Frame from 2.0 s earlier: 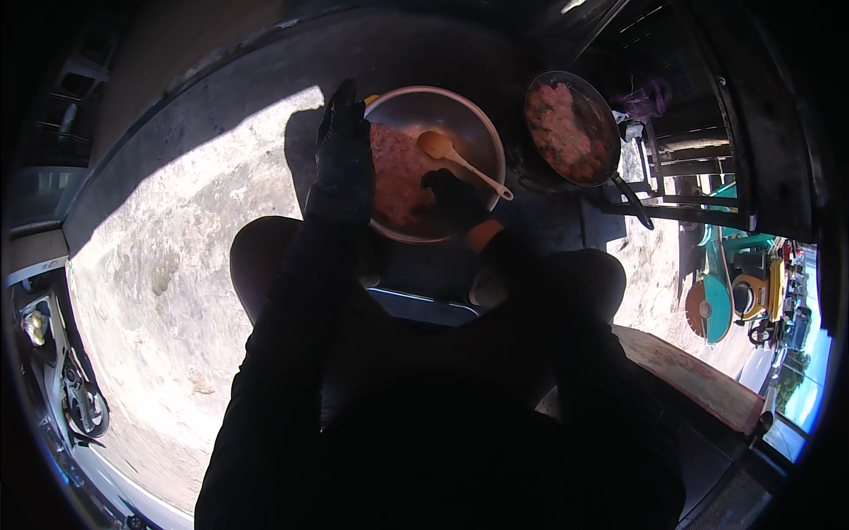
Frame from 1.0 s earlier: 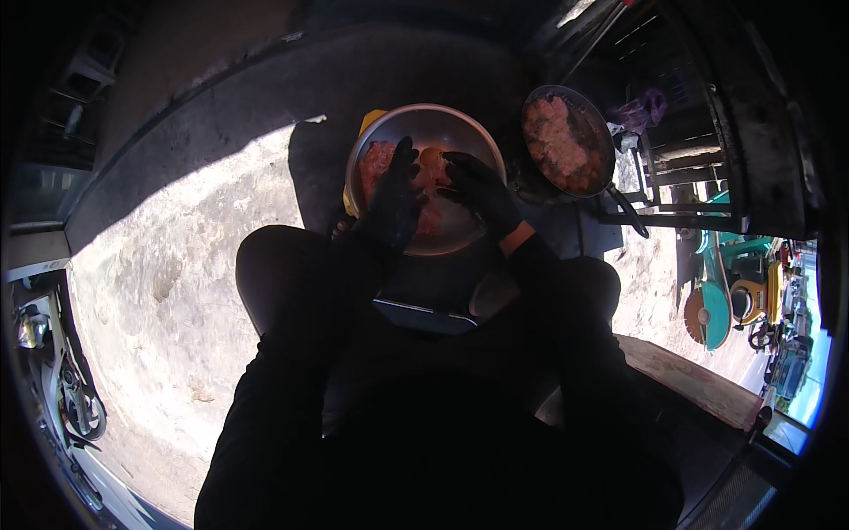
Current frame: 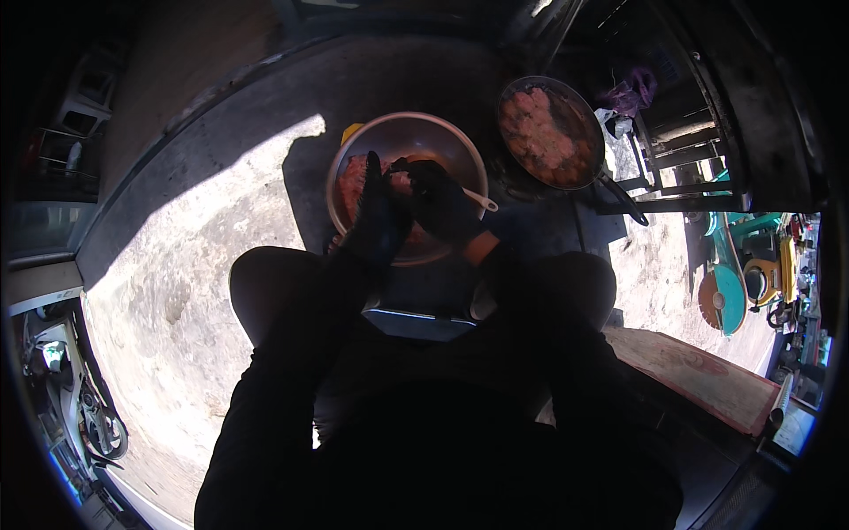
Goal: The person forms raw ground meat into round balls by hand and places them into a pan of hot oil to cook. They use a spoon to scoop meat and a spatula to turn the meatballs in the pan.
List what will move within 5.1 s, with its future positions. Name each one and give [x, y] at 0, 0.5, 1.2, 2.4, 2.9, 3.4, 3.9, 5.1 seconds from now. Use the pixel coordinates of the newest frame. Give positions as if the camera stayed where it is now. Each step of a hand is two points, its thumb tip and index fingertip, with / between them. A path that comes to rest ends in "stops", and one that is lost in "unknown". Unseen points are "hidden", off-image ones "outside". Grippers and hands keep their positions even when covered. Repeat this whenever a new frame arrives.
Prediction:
raw meatball: [399, 183] [407, 178] [424, 182] [521, 122] hidden hidden hidden hidden
raw meatball: hidden hidden hidden hidden hidden hidden [355, 183] [399, 177]
left hand: [374, 155]/[416, 154] [387, 163]/[409, 162] [407, 169]/[425, 164] [398, 156]/[403, 141] [396, 154]/[404, 136] [310, 146]/[297, 120] [299, 138]/[292, 112] [368, 156]/[401, 156]
right hand: [405, 191]/[405, 163] [406, 186]/[410, 147] [416, 189]/[421, 170] [521, 131]/[511, 120] [574, 93]/[573, 83] [387, 195]/[387, 187] [355, 182]/[355, 171] [399, 194]/[393, 164]

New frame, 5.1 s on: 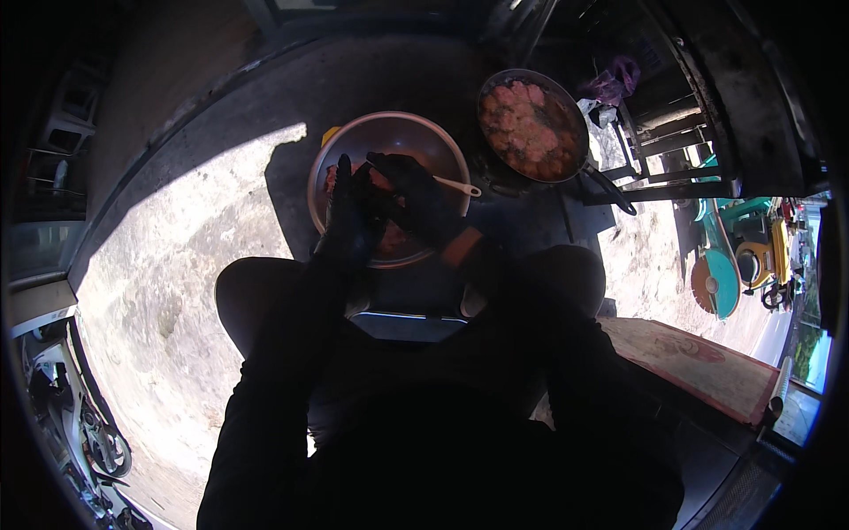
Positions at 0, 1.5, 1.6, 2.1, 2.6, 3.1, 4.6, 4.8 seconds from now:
steel mixing bowl: [389, 189] [389, 189] [389, 189] [389, 189] [389, 189] [389, 189] [360, 174] [369, 170]
raw meatball: [379, 180] [403, 179] [400, 180] [397, 184] [454, 142] [550, 120] hidden hidden
left hand: [346, 160]/[381, 158] [391, 174]/[403, 163] [393, 177]/[405, 164] [377, 164]/[374, 140] [373, 164]/[369, 135] [350, 154]/[355, 132] [294, 159]/[281, 124] [315, 150]/[310, 125]
right hand: [379, 197]/[372, 168] [393, 194]/[399, 163] [392, 195]/[400, 162] [421, 170]/[397, 161] [459, 140]/[448, 135] [549, 102]/[549, 96] [388, 199]/[387, 195] [394, 185]/[389, 174]

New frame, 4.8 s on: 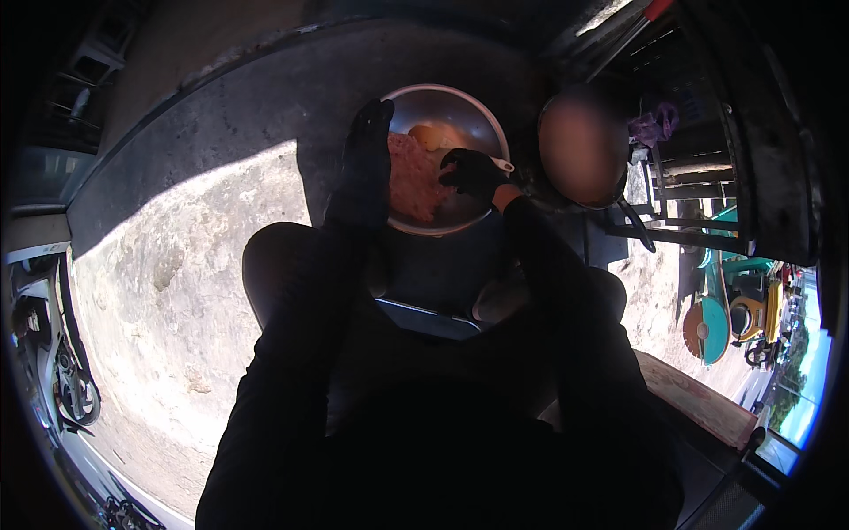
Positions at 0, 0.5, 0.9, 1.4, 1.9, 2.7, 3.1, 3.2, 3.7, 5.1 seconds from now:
raw meatball: [447, 175] [446, 176] [413, 163] [443, 174] [444, 173] [456, 183] [459, 176] [460, 177] [454, 175] hidden
left hand: [393, 126]/[387, 100] [444, 159]/[453, 151] [414, 147]/[419, 137] [411, 141]/[449, 152] [416, 139]/[454, 148] [448, 159]/[466, 157] [441, 153]/[465, 156] [436, 149]/[466, 153] [453, 167]/[449, 129] [373, 124]/[364, 96]
right hand: [443, 178]/[438, 166] [450, 187]/[442, 166] [449, 176]/[454, 158] [447, 162]/[434, 155] [441, 183]/[436, 154] [450, 174]/[457, 159] [455, 181]/[460, 151] [449, 180]/[459, 147] [476, 165]/[456, 157] [433, 188]/[436, 175]

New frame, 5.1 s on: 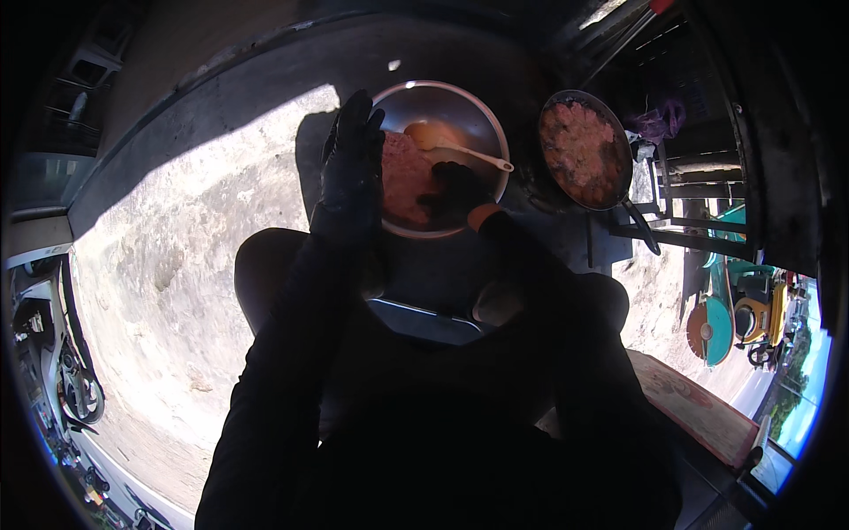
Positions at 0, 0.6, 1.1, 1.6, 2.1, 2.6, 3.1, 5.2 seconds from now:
raw meatball: hidden [443, 190] [441, 165] [451, 175] [411, 171] [434, 172] [419, 166] [455, 176]
left hand: [362, 126]/[352, 96] [365, 117]/[367, 94] [417, 147]/[441, 150] [446, 161]/[457, 159] [407, 153]/[416, 143] [419, 147]/[443, 146] [426, 160]/[417, 138] [439, 155]/[444, 131]
right hand: [430, 187]/[434, 175] [447, 188]/[440, 185] [458, 170]/[450, 155] [456, 183]/[450, 160] [451, 173]/[451, 159] [441, 186]/[436, 160] [454, 176]/[452, 163] [477, 168]/[457, 152]

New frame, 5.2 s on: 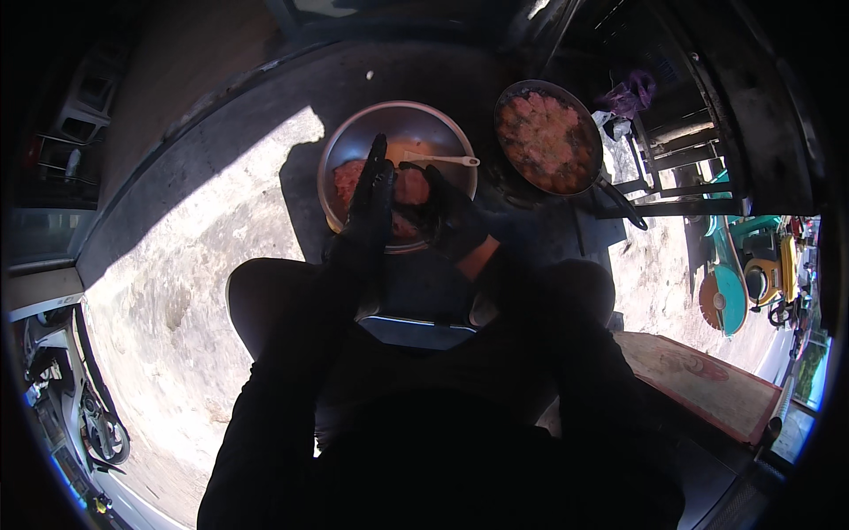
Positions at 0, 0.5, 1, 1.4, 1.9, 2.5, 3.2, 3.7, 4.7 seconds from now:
raw meatball: [411, 187] [481, 157] [570, 135] hidden hidden hidden hidden hidden hidden
metal tongs: hidden hidden hidden hidden hidden hidden [559, 65] [535, 140] [533, 136]
left hand: [390, 169]/[394, 146] [383, 166]/[378, 141] [388, 165]/[401, 154] [325, 159]/[325, 131] [292, 145]/[300, 112] [285, 137]/[296, 120] [312, 137]/[327, 126] stops
right hand: [431, 175]/[411, 164] [484, 167]/[475, 154] [569, 131]/[573, 123] [487, 154]/[485, 138] unknown

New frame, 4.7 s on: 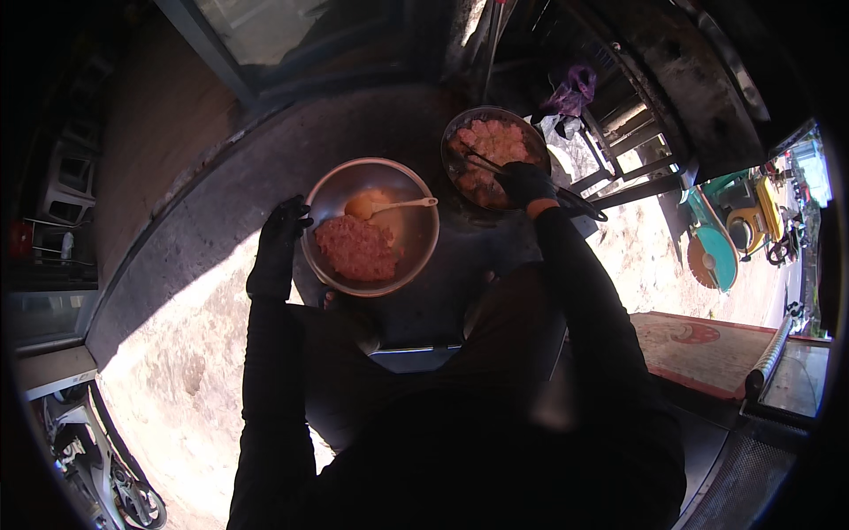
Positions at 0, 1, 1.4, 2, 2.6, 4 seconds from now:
metal tongs: [483, 162] [716, 77] [773, 94] [554, 174] [554, 183] [543, 186]
browned meatball: [459, 148] [699, 20] hidden hidden hidden hidden
left hand: [293, 211]/[300, 197] [336, 240]/[325, 215] [328, 230]/[318, 208] stops
right hand: [498, 177]/[504, 173] [717, 125]/[723, 125] [772, 122]/[778, 129] [563, 187]/[571, 186] [567, 196]/[578, 196] [562, 196]/[560, 204]

